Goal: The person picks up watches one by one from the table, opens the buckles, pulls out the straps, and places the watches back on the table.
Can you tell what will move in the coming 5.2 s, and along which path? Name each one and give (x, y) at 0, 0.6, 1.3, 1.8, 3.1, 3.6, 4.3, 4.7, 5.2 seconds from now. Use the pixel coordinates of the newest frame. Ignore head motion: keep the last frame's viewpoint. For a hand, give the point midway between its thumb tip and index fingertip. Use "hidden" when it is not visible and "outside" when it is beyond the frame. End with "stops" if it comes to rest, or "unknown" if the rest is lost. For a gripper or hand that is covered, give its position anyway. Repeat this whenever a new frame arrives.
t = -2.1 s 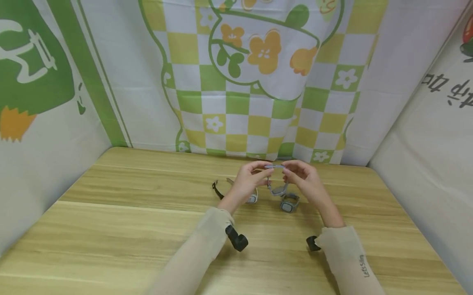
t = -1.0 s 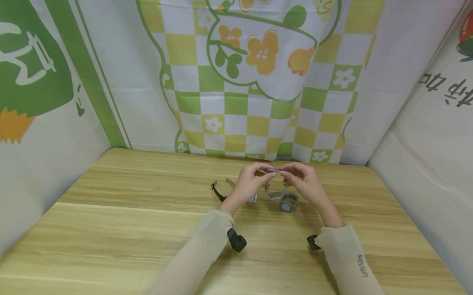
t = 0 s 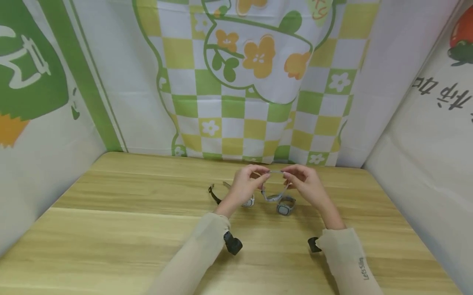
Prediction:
lavender-gray digital watch: (274, 191) (272, 196) (268, 200) (267, 199) (266, 199) (266, 199) (266, 204) stops
left hand: (263, 172) (265, 179) (262, 182) (260, 181) (257, 183) (265, 184) (274, 192) (277, 195) (277, 197)
right hand: (276, 173) (274, 175) (266, 179) (266, 179) (267, 183) (276, 187) (283, 196) stops

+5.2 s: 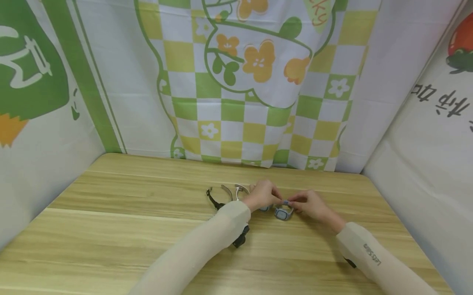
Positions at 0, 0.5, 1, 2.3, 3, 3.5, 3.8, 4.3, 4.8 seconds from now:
blue-gray digital watch: (284, 211) (283, 211) (285, 209) (287, 201) stops
left hand: (275, 201) (275, 202) (275, 200) (279, 190) stops
right hand: (281, 202) (282, 202) (283, 200) (285, 190) stops

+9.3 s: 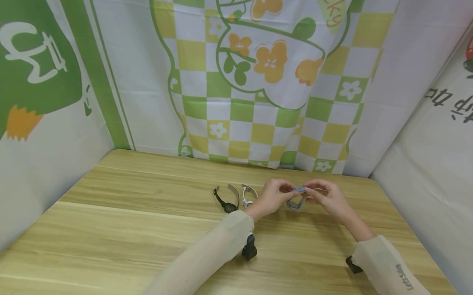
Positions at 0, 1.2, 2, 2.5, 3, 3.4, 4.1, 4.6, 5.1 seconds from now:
right hand: (297, 187) (297, 186) (297, 187) (299, 184) (301, 180) (303, 177) stops

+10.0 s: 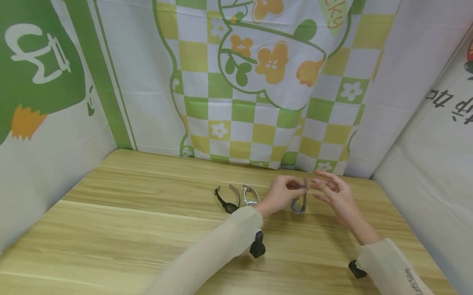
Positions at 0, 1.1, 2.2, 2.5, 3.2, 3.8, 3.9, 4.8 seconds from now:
left hand: (298, 188) (295, 183) (289, 181) (291, 182) (295, 186) (292, 184) stops
right hand: (307, 176) (299, 192) (301, 190) (300, 189) (298, 187) (300, 188) stops

